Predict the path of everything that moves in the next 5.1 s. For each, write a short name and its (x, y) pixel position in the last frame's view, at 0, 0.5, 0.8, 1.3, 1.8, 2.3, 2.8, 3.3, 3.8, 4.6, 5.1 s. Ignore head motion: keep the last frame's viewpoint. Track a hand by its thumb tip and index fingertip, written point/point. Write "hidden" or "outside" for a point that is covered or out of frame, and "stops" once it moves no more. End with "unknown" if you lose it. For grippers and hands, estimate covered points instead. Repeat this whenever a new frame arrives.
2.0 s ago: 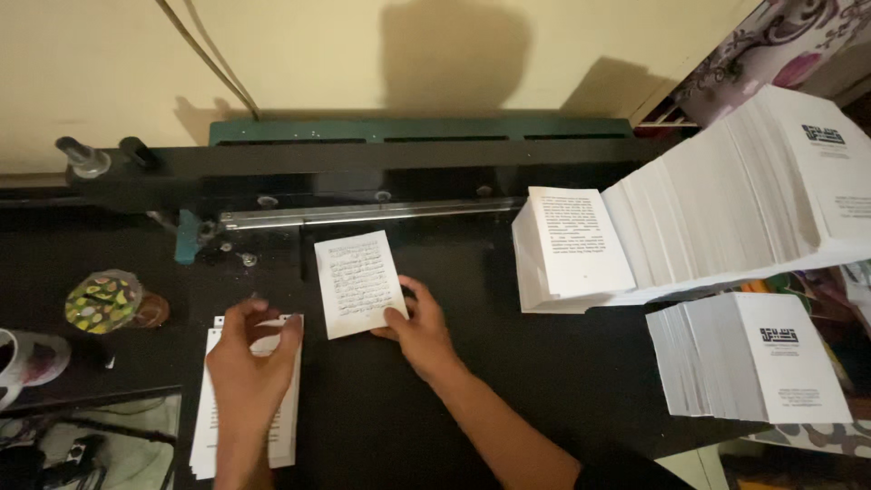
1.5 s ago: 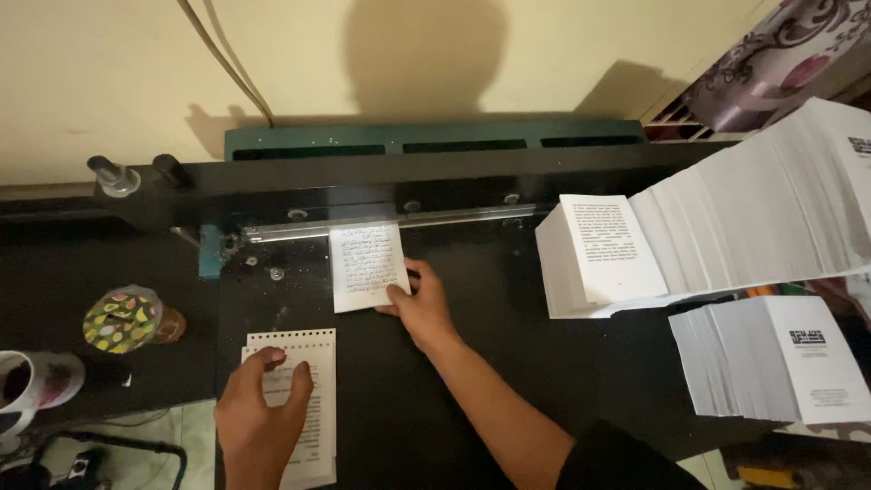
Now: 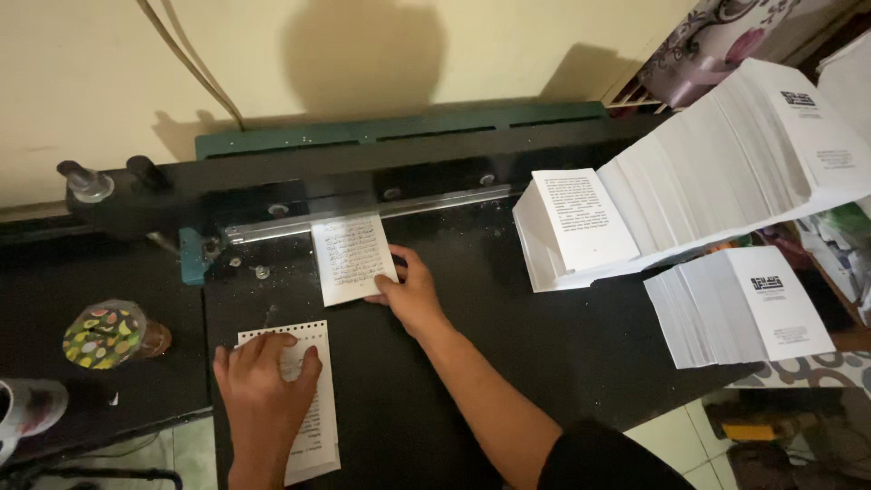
bunch of pages with Arabic script: (354, 259) (388, 321) (396, 370) (289, 407) stops
bunch of pages with dense text: (582, 219) (582, 219) (582, 219) (582, 219) (582, 219) (587, 220) (527, 224) (480, 319) (493, 341) (436, 300) (363, 283)
left hand: (311, 361)/(295, 354) (343, 361)/(364, 321) (363, 452)/(425, 311) (343, 396)/(275, 392) (406, 339)/(356, 320) (566, 225)/(540, 215) (510, 246)/(501, 221) (474, 339)/(472, 331) (493, 347)/(488, 345) (440, 320)/(436, 304) (292, 351)/(267, 341)
right hand: (379, 288)/(387, 259) (440, 359)/(441, 312) (447, 391)/(441, 338) (489, 348)/(482, 340) (635, 291)/(640, 256) (621, 269)/(641, 238) (631, 280)/(631, 257) (498, 343)/(497, 314) (487, 350)/(490, 332) (469, 338)/(472, 300) (390, 312)/(395, 286)

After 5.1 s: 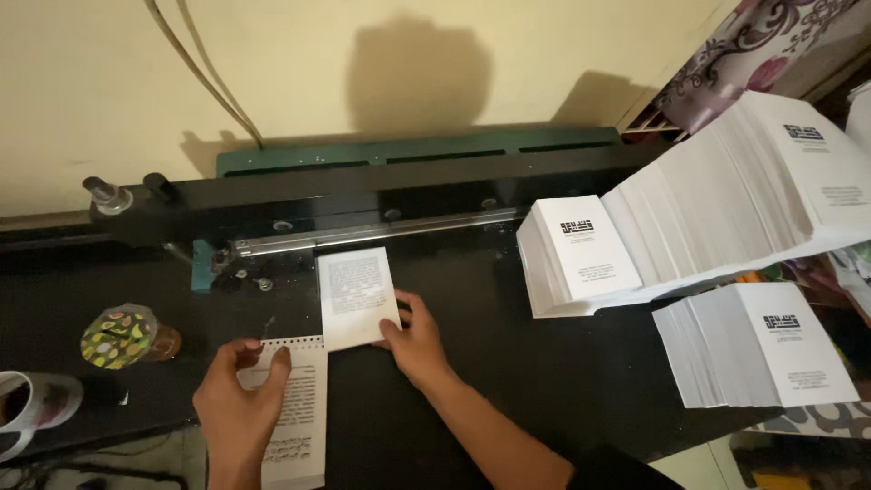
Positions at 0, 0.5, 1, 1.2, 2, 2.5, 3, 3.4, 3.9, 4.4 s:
bunch of pages with dense text: (358, 298) (353, 274) (352, 276) (352, 277) (371, 322) (379, 369) (279, 396) (281, 414) stops
left hand: (285, 361)/(262, 350) (276, 372)/(258, 362) (277, 371)/(263, 364) (277, 371)/(262, 362) (331, 345)/(339, 329) (374, 405)/(369, 329) (331, 397)/(262, 399) (502, 283)/(485, 264) (573, 251)/(547, 235) (570, 255)/(552, 240)
right hand: (385, 328)/(393, 303) (376, 298)/(384, 274) (377, 300)/(384, 274) (377, 300)/(385, 275) (411, 352)/(414, 317) (451, 373)/(440, 347) (587, 318)/(589, 299) (602, 277)/(628, 255) (596, 255)/(629, 252) (595, 263)/(626, 257)

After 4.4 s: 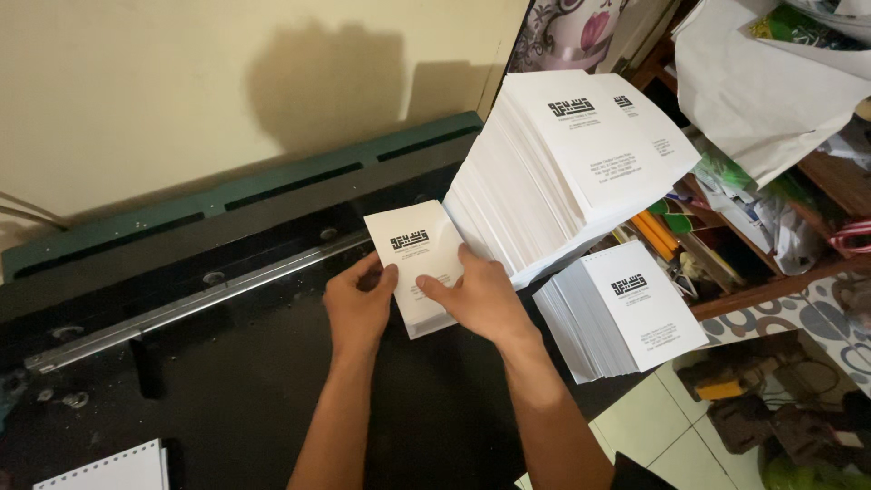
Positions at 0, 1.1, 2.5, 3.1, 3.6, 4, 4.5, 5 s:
bunch of pages with black logo cover: (419, 261) (317, 384) (300, 392) (198, 380) (170, 359) (167, 360) (158, 363) (155, 364)
left hand: (400, 276)/(385, 261) (323, 419)/(312, 393) (325, 419)/(317, 409) (102, 477)/(80, 468) outside outside outside outside
right hand: (415, 283)/(462, 260) (343, 412)/(340, 376) (348, 413)/(349, 373) (251, 401)/(261, 360) (220, 376)/(233, 335) (221, 377)/(234, 333) (217, 377)/(226, 333) (215, 377)/(224, 333)

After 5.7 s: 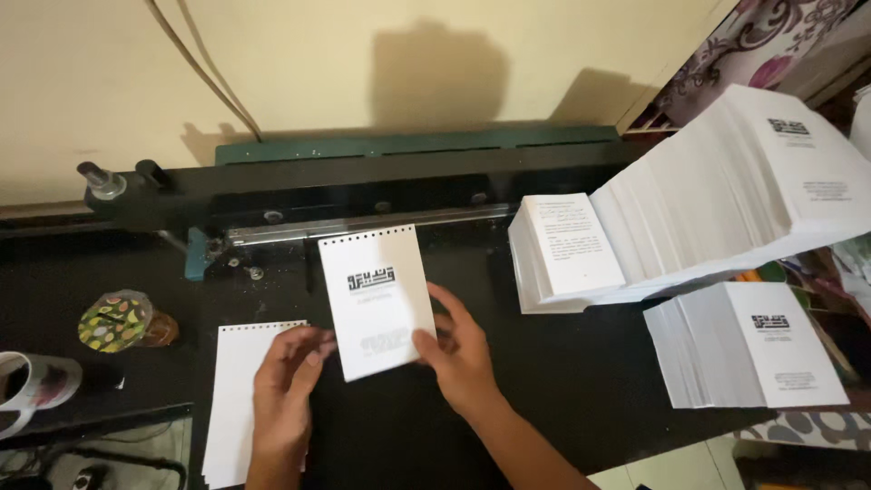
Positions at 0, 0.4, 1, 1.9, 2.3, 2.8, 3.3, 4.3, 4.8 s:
bunch of pages with black logo cover: (377, 301) (379, 357) (274, 388) (263, 386) stops
bunch of pages with heading and paragraphs: (573, 244) (573, 244) (573, 244) (573, 244) (565, 241) (500, 227) (453, 330) (387, 303) (346, 274)
left hand: (320, 364)/(314, 340) (333, 400)/(354, 402) (328, 381)/(266, 365) (534, 261)/(518, 246) (554, 246)/(538, 237) (487, 259)/(486, 246) (455, 339)/(454, 319) (371, 308)/(340, 302) (289, 354)/(255, 337)
right hand: (417, 341)/(430, 296) (450, 393)/(449, 339) (495, 352)/(490, 346) (589, 272)/(623, 259) (588, 276)/(611, 259) (588, 309)/(592, 297) (468, 340)/(468, 311) (424, 336)/(428, 302) (370, 303)/(379, 276)

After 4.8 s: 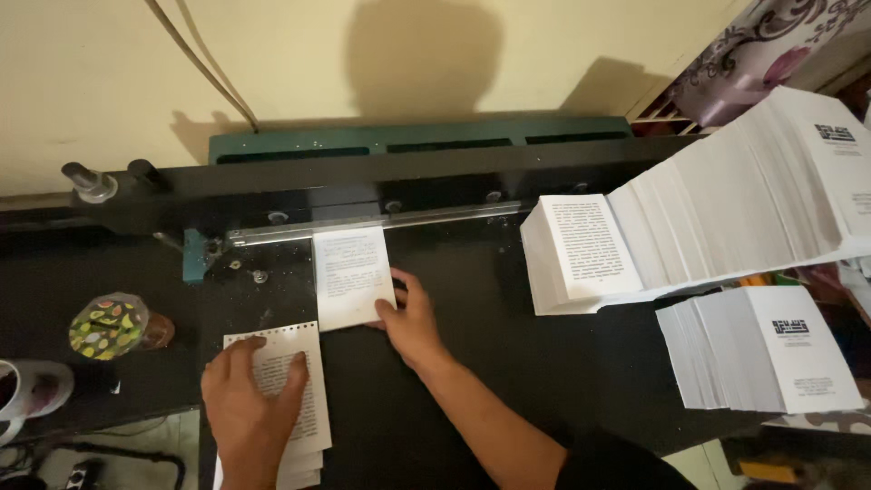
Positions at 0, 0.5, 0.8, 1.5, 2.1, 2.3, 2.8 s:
bunch of pages with heading and paragraphs: (354, 278) (351, 269) (351, 269) (351, 268) (372, 291) (389, 324) (422, 373)
left hand: (299, 367)/(263, 349) (329, 389)/(279, 341) (327, 389)/(280, 341) (326, 390)/(280, 342) (336, 378)/(288, 343) (344, 379)/(345, 338) (423, 449)/(437, 341)
right hand: (380, 309)/(388, 280) (375, 296)/(383, 265) (374, 296)/(382, 265) (376, 294)/(383, 265) (405, 330)/(415, 291) (442, 363)/(446, 315) (494, 385)/(485, 349)

